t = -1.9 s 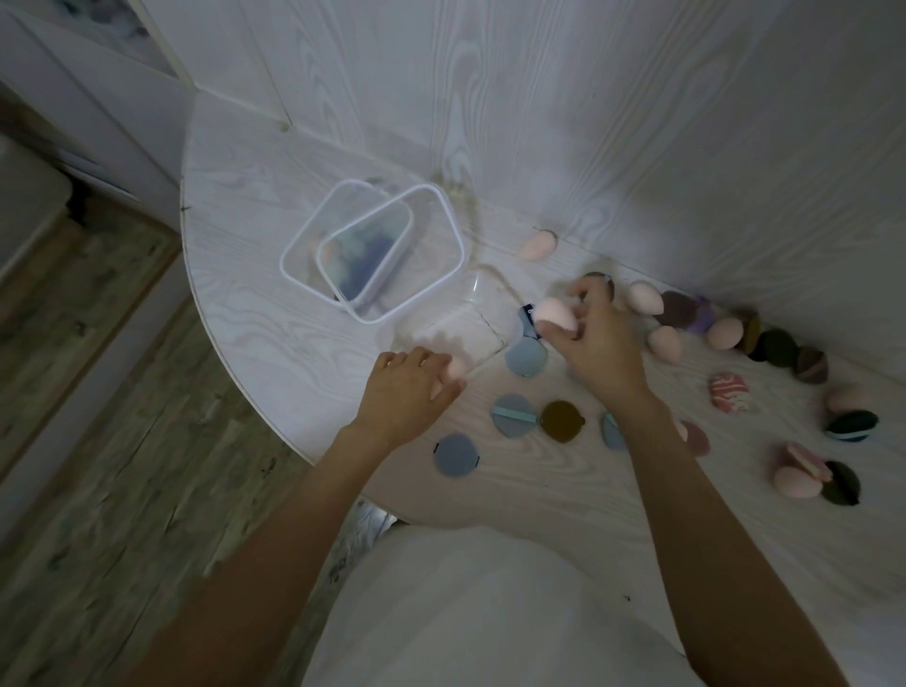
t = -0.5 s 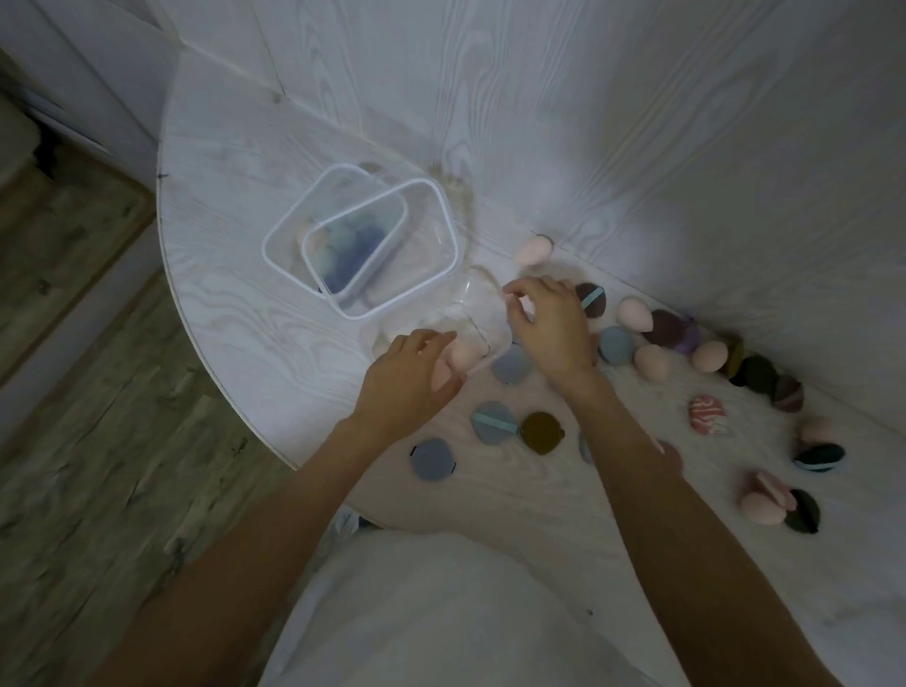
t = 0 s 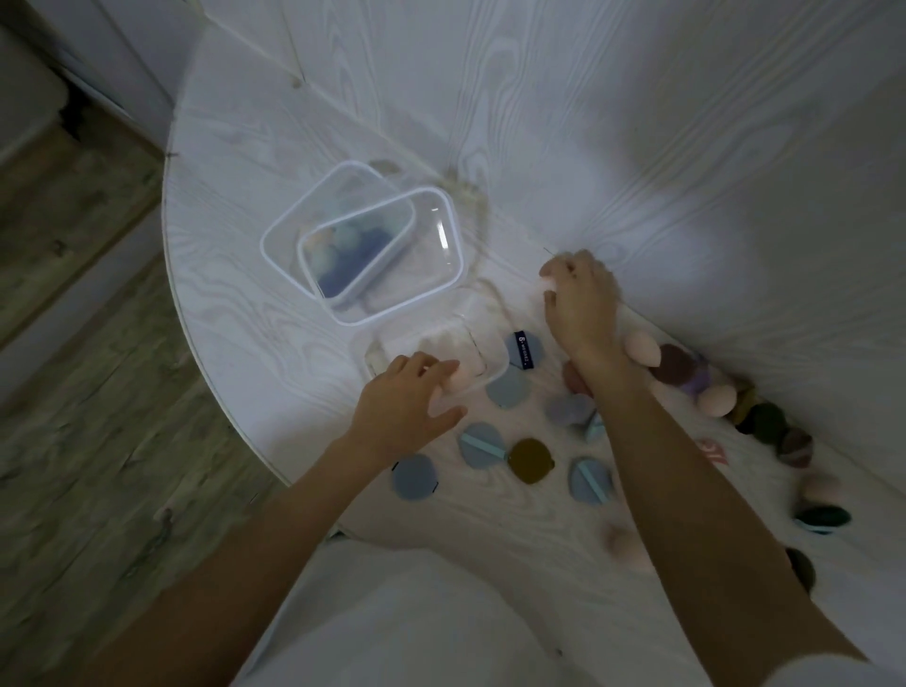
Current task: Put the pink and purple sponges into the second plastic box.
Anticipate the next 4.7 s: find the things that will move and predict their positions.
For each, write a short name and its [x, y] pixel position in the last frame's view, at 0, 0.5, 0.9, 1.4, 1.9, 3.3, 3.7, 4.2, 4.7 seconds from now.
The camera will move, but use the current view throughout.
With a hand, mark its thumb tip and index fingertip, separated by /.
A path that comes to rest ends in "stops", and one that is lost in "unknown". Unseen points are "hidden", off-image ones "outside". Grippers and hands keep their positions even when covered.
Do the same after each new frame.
pink egg-shaped sponge: [551, 280] [477, 357] [477, 367] [478, 367] hidden [481, 368] stops
pink egg-shaped sponge: [641, 347] [641, 347] [641, 347] [641, 347] [641, 347] [400, 356] [389, 375] hidden hidden
pink egg-shaped sponge: [642, 496] [642, 496] hidden hidden hidden [511, 390] [479, 358] [417, 352] [415, 365]
left hand: [464, 404]/[454, 357] [452, 409]/[450, 378] [454, 404]/[449, 366] [458, 409]/[447, 363] [561, 397]/[571, 376] [394, 370]/[410, 344] [366, 376]/[399, 365] [387, 394]/[394, 361] [398, 401]/[406, 358]
right hand: [558, 297]/[551, 278] [497, 368]/[491, 372] [481, 349]/[483, 347] [487, 357]/[484, 336] [623, 429]/[618, 415] [517, 393]/[525, 372] [480, 370]/[489, 342] [417, 359]/[428, 339] [424, 354]/[418, 338]

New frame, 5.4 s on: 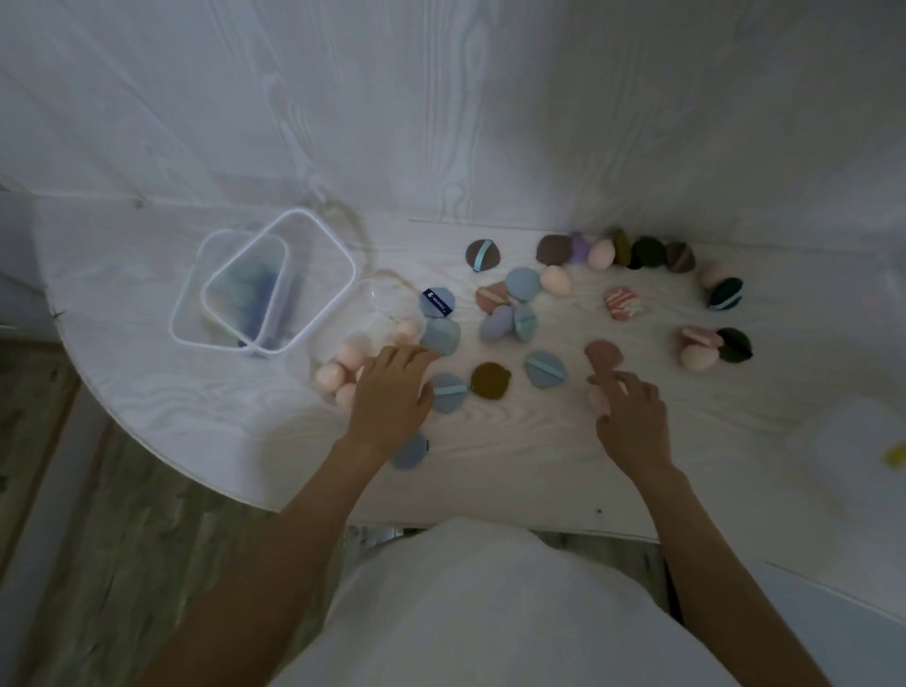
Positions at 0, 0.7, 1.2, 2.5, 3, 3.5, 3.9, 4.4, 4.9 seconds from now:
pink egg-shaped sponge: [600, 399] [408, 316] [363, 333] [370, 334] [370, 334] [370, 334] [370, 334] hidden hidden
pink egg-shaped sponge: [556, 280] [556, 280] [556, 280] [556, 280] [567, 285] [500, 291] [342, 340] [330, 323] [342, 324]
pink egg-shaped sponge: [602, 254] [602, 254] [602, 254] [602, 254] [608, 254] [601, 280] [429, 304] [382, 319] [382, 317]
left hand: [429, 385]/[431, 364] [384, 373]/[351, 337] [383, 388]/[351, 348] [432, 331]/[433, 303] [552, 289]/[574, 267] [518, 298]/[493, 276] [359, 346]/[334, 330] [342, 333]/[325, 316] [349, 333]/[331, 313]
right hand: [612, 423]/[594, 383] [406, 326]/[400, 296] [368, 336]/[376, 326] [466, 319]/[456, 296] [642, 267]/[626, 242] [619, 293]/[621, 277] [426, 318]/[424, 292] [394, 327]/[387, 327] [410, 332]/[400, 325]

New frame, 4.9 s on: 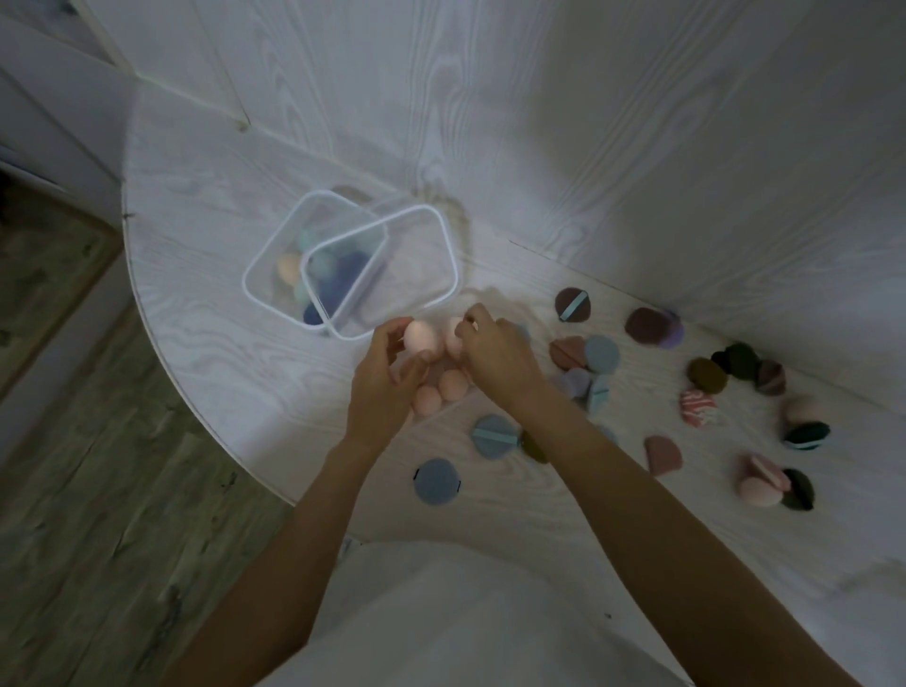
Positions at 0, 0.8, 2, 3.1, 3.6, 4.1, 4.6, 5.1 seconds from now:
pink egg-shaped sponge: [420, 339] [418, 339] [423, 338] [462, 353] [468, 348] [474, 367] stops
pink egg-shaped sponge: [454, 337] hidden hidden [481, 384] stops
left hand: [428, 353]/[415, 326] [424, 352]/[415, 327] [435, 350]/[421, 327] [452, 370]/[451, 350] [495, 435]/[479, 384] [476, 443]/[483, 394] [473, 441]/[468, 391] [481, 441]/[471, 391]
right hand: [479, 363]/[472, 354] [467, 346]/[466, 338] [455, 396]/[444, 384] [486, 350]/[478, 347] [485, 338]/[481, 352] [489, 346]/[480, 360] [482, 373]/[497, 390] [491, 371]/[494, 388]

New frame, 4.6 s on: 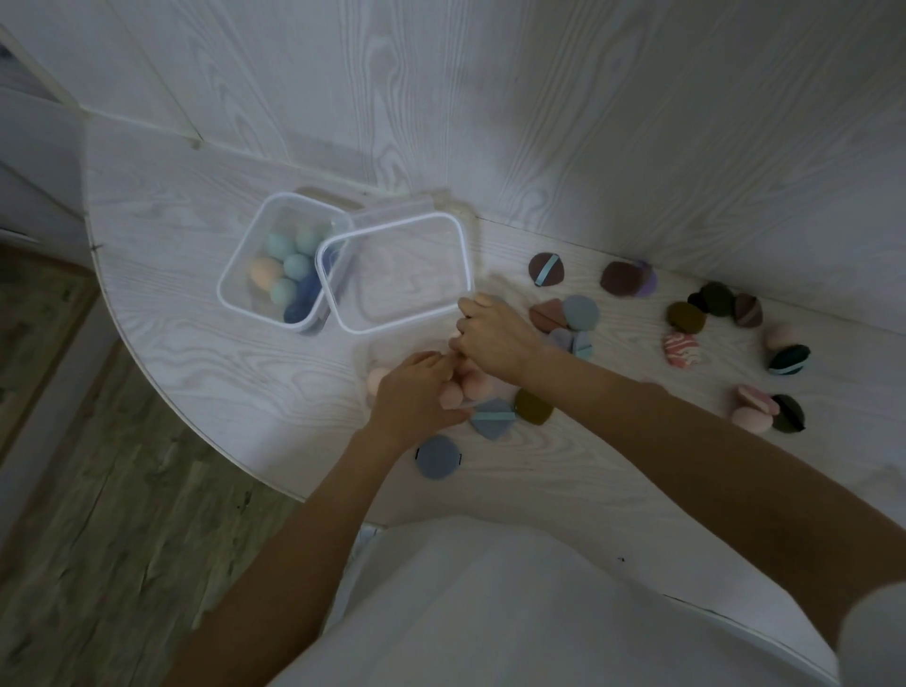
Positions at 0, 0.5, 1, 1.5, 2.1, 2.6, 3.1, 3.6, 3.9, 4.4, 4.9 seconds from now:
pink egg-shaped sponge: [781, 337] [781, 337] [781, 337] [781, 337] [793, 333] [759, 356] [440, 376] [392, 361] [386, 362] hidden hidden
pink egg-shaped sponge: [752, 418] [752, 418] [752, 418] [752, 418] [797, 421] [814, 437] [620, 422] [469, 341] [424, 333] [402, 353] [399, 364]
left hand: [468, 412]/[456, 365] [474, 410]/[458, 365] [476, 411]/[457, 361] [636, 421]/[638, 397] [765, 345]/[803, 321] [751, 372]/[747, 337] [440, 378]/[403, 351] [376, 374]/[393, 351] [380, 378]/[385, 354] [373, 372]/[372, 369] [380, 374]/[379, 349]
right hand: [465, 344]/[483, 360] [474, 342]/[481, 359] [497, 340]/[476, 333] [707, 447]/[691, 422] [770, 422]/[789, 392] [749, 433]/[782, 417] [579, 420]/[573, 392] [458, 349]/[462, 317] [426, 355]/[429, 324] [408, 359]/[404, 359] [406, 347]/[410, 356]

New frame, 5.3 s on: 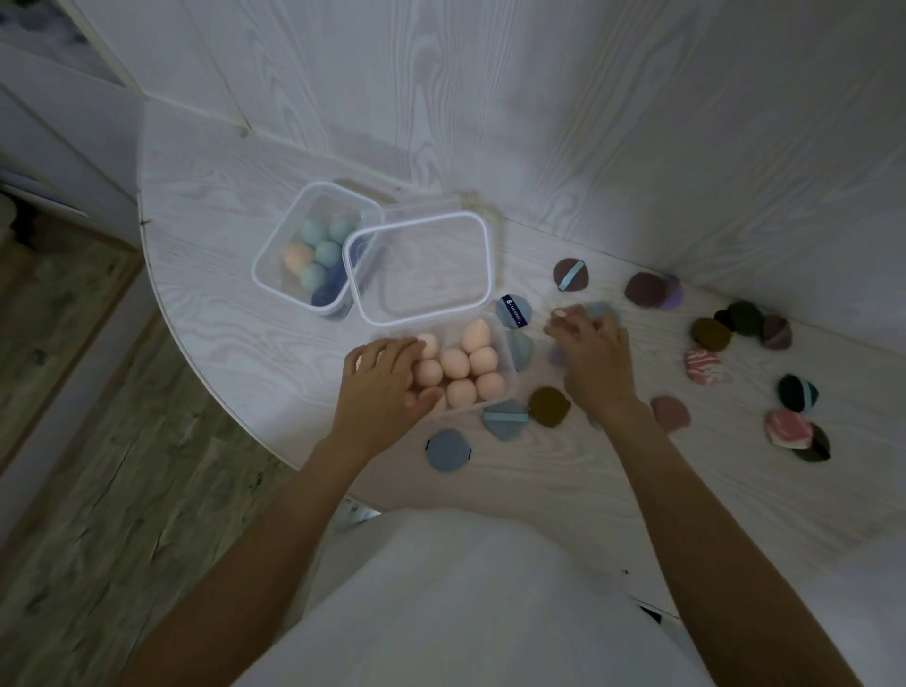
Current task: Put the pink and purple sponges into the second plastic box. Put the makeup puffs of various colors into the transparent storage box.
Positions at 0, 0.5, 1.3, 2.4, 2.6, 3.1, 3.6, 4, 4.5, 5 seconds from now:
clear plastic box with white-rimmed lid: [444, 368] [444, 368] [444, 368] [444, 371] [442, 371] [419, 336] [404, 269] stops
purple egg-shaped sponge: [565, 351] [448, 336] [445, 343] [392, 252] stops
transparent storage box with yellow handle: outside outside outside outside outside outside outside outside outside [820, 569]
left hand: [437, 391]/[418, 349] [437, 388]/[417, 349] [439, 394]/[419, 351] [348, 323]/[371, 331] [416, 403]/[368, 341] [390, 386]/[357, 353] [382, 335]/[376, 330] [506, 407]/[514, 391] [820, 554]/[817, 540] [767, 528]/[742, 532]
right hand: [579, 365]/[555, 333] [458, 358]/[449, 329] [464, 379]/[463, 372] [550, 327]/[500, 343] [465, 432]/[477, 372] [470, 371]/[456, 317] [449, 331]/[444, 284] [580, 421]/[571, 403] [898, 645]/outside [782, 597]/[839, 537]

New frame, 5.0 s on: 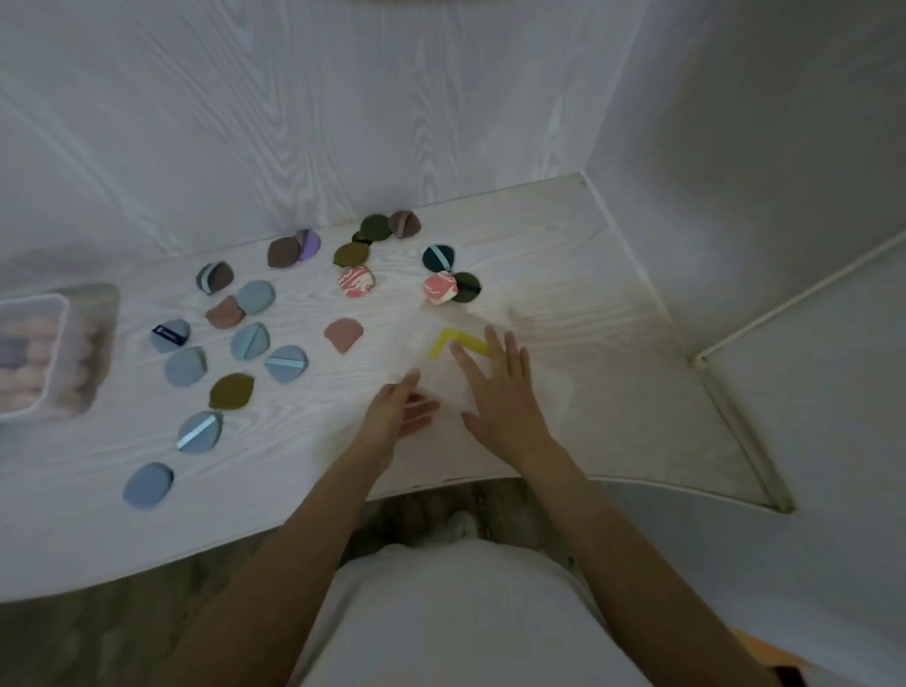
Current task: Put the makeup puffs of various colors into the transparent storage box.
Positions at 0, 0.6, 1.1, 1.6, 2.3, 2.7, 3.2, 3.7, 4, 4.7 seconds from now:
transparent storage box with yellow handle: [478, 375] [412, 388] [399, 380] [405, 392] [452, 378] [447, 372] stops
dusty pink puff with ribbon: [225, 313] [225, 313] [225, 313] [225, 313] [225, 313] [225, 313] [225, 313] [218, 313] [335, 292] [383, 316]
dusty pink puff: [343, 334] [343, 334] [343, 334] [343, 334] [343, 334] [343, 334] [327, 325] [320, 306] [409, 289] [399, 303]
left hand: [419, 372]/[423, 387] [351, 390]/[362, 411] [343, 373]/[352, 403] [340, 362]/[320, 367] [407, 380]/[382, 350] [356, 379]/[348, 359] [232, 335]/[223, 316] [214, 308]/[210, 311] [322, 293]/[323, 284] [394, 309]/[374, 306]
right hand: [463, 415]/[459, 343] [464, 449]/[449, 390] [418, 443]/[427, 381] [409, 402]/[424, 363] [522, 362]/[534, 337] [487, 363]/[489, 324] [314, 325]/[303, 308] [309, 299]/[307, 295] [404, 286]/[402, 274] [407, 289]/[402, 286]

